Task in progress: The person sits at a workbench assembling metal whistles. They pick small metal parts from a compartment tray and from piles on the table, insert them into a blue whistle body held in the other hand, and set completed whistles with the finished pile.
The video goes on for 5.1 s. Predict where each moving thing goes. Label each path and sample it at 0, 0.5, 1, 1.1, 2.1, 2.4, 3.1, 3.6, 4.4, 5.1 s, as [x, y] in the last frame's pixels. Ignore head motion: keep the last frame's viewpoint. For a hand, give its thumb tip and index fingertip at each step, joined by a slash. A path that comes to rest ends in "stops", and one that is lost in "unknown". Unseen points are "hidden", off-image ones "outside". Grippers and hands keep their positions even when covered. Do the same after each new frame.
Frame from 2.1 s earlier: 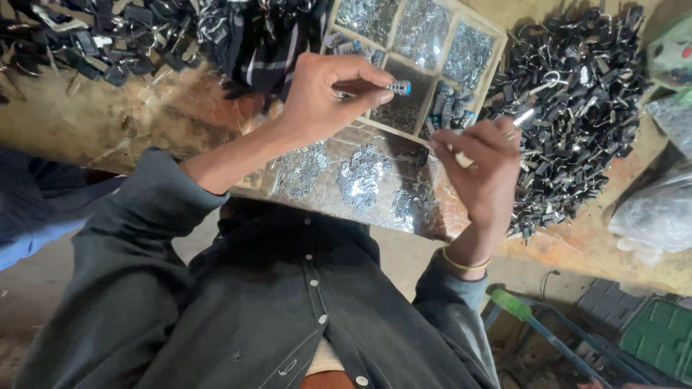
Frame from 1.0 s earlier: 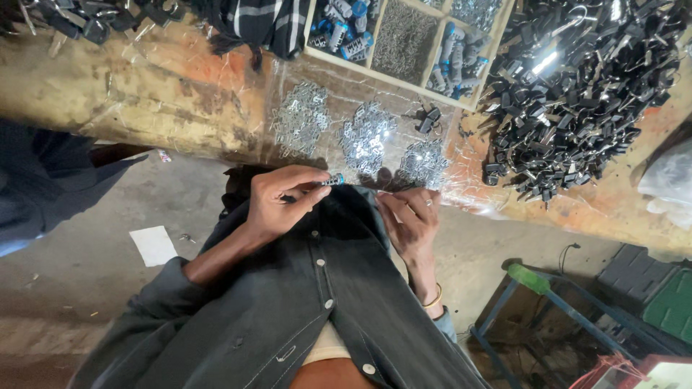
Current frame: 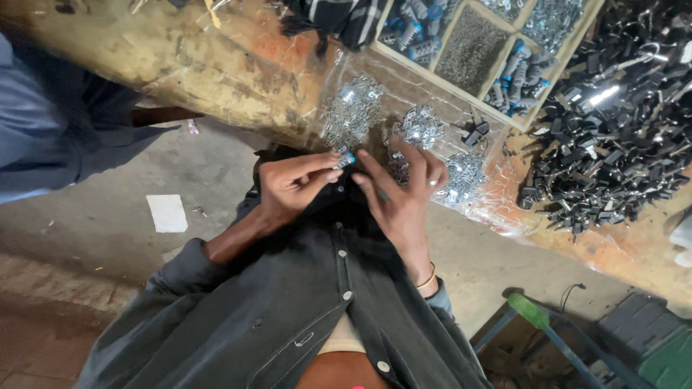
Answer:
grey slotted cylinder with blue tip: [344, 161] [321, 186] [352, 188] [354, 186] [337, 182] [349, 195] [356, 182] [333, 187] [347, 183] [341, 182]
left hand: [333, 172]/[333, 159] [313, 196]/[311, 183] [342, 198]/[340, 185] [345, 198]/[343, 184] [326, 192]/[324, 180] [338, 204]/[338, 191] [344, 192]/[346, 180] [325, 198]/[323, 186] [335, 193]/[335, 181] [331, 192]/[328, 181]
right hand: [360, 180]/[365, 158] [344, 205]/[348, 198] [362, 198]/[368, 195] [364, 197]/[372, 194] [358, 200]/[360, 188] [368, 206]/[372, 201] [360, 193]/[366, 186] [358, 200]/[363, 197] [361, 215]/[362, 212] [340, 164]/[344, 158]

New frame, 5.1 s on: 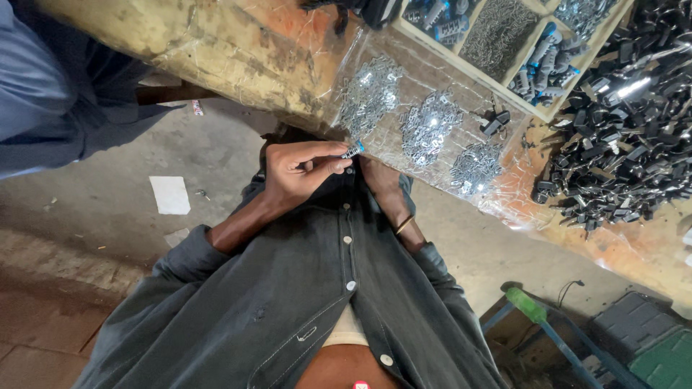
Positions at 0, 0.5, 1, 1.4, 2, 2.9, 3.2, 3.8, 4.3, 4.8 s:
grey slotted cylinder with blue tip: [353, 150] [379, 151] [404, 142] [409, 138] [414, 141] [417, 141] [421, 140] [425, 143] [429, 161] [420, 149]
left hand: [342, 161]/[339, 148] [367, 161]/[370, 146] [393, 152]/[395, 134] [394, 148]/[400, 133] [401, 151]/[403, 137] [405, 150]/[408, 136] [407, 150]/[411, 134] [414, 154]/[415, 138] [413, 168]/[418, 159] [410, 158]/[415, 143]
right hand: [350, 135]/[354, 130] [356, 176]/[358, 166] [410, 160]/[415, 155] [414, 151]/[425, 142] [455, 164]/[475, 150] [453, 166]/[462, 161] [454, 164]/[465, 159] [430, 164]/[432, 156] [434, 172]/[445, 161] [455, 172]/[477, 156]

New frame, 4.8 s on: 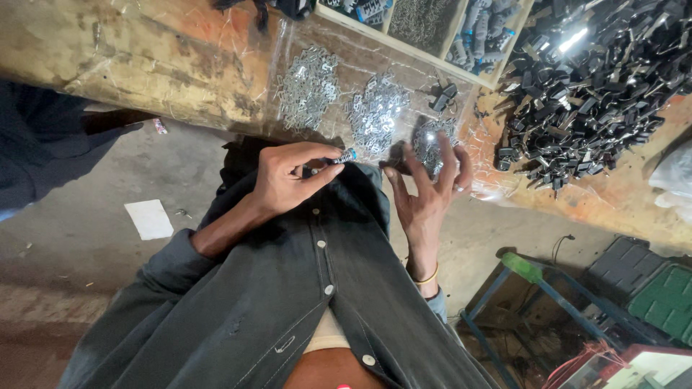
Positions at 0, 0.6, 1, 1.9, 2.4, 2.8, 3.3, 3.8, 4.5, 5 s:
grey slotted cylinder with blue tip: [344, 157] [346, 154] [350, 155] [357, 184] [350, 176] [352, 171] [346, 177] hidden hidden hidden
bunch of black-headed keys: [443, 95] [443, 95] [443, 95] [443, 95] [497, 169] [388, 179] [382, 178] hidden hidden hidden
bunch of black-headed keys: hidden hidden hidden hidden hidden hidden hidden hidden [509, 184] [532, 194]
left hand: [336, 167]/[337, 152] [337, 163]/[340, 145] [340, 166]/[340, 152] [344, 194]/[352, 184] [347, 180]/[351, 166] [353, 176]/[354, 164] [345, 182]/[344, 170] [349, 224]/[349, 202] [399, 99]/[415, 89] [481, 66]/[479, 52]
right hand: [389, 171]/[405, 153] [391, 175]/[400, 171] [364, 174]/[367, 165] [355, 193]/[364, 182] [486, 150]/[504, 152] [369, 184]/[376, 169] [374, 187]/[382, 174] [477, 137]/[490, 120] [491, 171]/[514, 173] [528, 169]/[524, 179]

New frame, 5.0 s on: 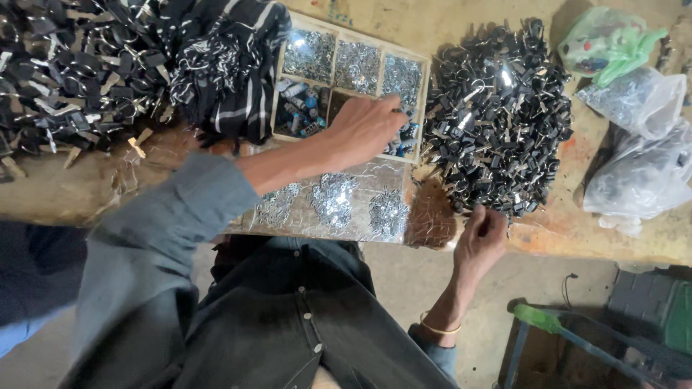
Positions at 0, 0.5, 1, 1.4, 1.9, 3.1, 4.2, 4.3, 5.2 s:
grey slotted cylinder with blue tip: hidden [392, 111] [333, 104] [331, 98] [329, 98] [337, 103] stops
bunch of black-headed keys: [483, 224] [397, 171] [390, 166] [384, 163] [376, 158] stops
left hand: [400, 132]/[396, 124] [400, 114]/[401, 111] [333, 110]/[340, 92] [331, 104]/[335, 84] [331, 106]/[332, 86] [333, 112]/[335, 94] [335, 114]/[333, 98] [335, 115]/[334, 98] [337, 110]/[337, 93]
right hand: [473, 204]/[474, 213] [387, 176]/[393, 172] [351, 131]/[356, 123] [351, 109]/[351, 97] [343, 101]/[341, 91] [355, 102]/[363, 95] [344, 111]/[342, 101] [343, 110]/[341, 101] [347, 105]/[347, 97]

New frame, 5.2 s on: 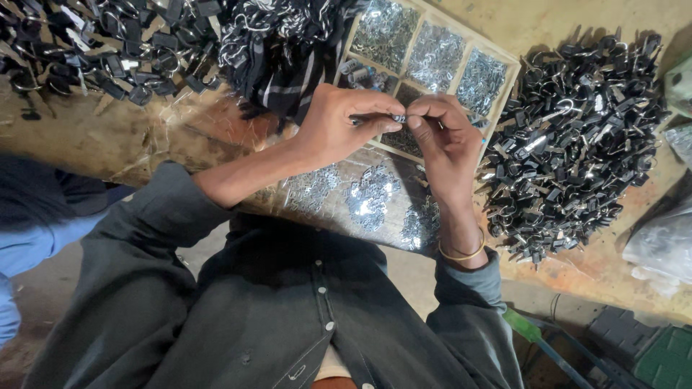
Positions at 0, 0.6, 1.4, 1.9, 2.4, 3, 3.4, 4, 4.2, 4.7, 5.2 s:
grey slotted cylinder with blue tip: [399, 118] [398, 119] [404, 118] [397, 119] [403, 116] [398, 117] [400, 117] [365, 197] [342, 235] [334, 247] [337, 245]
left hand: [398, 126]/[404, 108] [395, 125]/[398, 110] [393, 124]/[399, 110] [394, 125]/[396, 111] [395, 121]/[395, 109] [393, 122]/[395, 110] [389, 123]/[391, 114] [353, 201]/[354, 191] [329, 240]/[331, 229] [325, 252]/[327, 238] [329, 251]/[330, 238]
right hand: [410, 121]/[413, 113] [410, 122]/[411, 112] [426, 116]/[436, 109] [409, 125]/[408, 113] [419, 110]/[423, 110] [411, 122]/[414, 111] [451, 154]/[458, 139] [418, 211]/[427, 203] [373, 248]/[389, 232] [369, 258]/[399, 238] [387, 260]/[387, 253]

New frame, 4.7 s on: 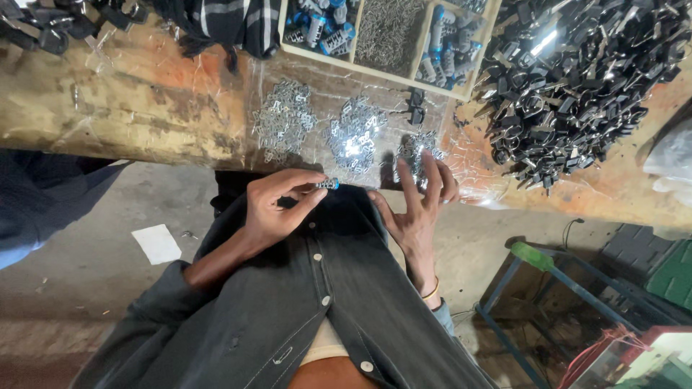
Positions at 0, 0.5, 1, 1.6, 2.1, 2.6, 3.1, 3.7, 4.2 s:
grey slotted cylinder with blue tip: [328, 184] [331, 181] [328, 180] [331, 183] [322, 176] [323, 177] [313, 187] [308, 186] [330, 185]
left hand: [319, 191]/[319, 174] [323, 189]/[322, 173] [324, 189]/[322, 174] [321, 193]/[321, 180] [315, 187]/[310, 174] [317, 188]/[312, 174] [302, 202]/[301, 193] [302, 198]/[296, 185] [321, 197]/[320, 184]
right hand: [370, 193]/[400, 165] [389, 192]/[388, 183] [348, 187]/[341, 176] [360, 186]/[364, 169] [372, 187]/[380, 178] [334, 186]/[336, 180] [319, 200]/[321, 195] [344, 193]/[342, 186] [339, 194]/[355, 185]

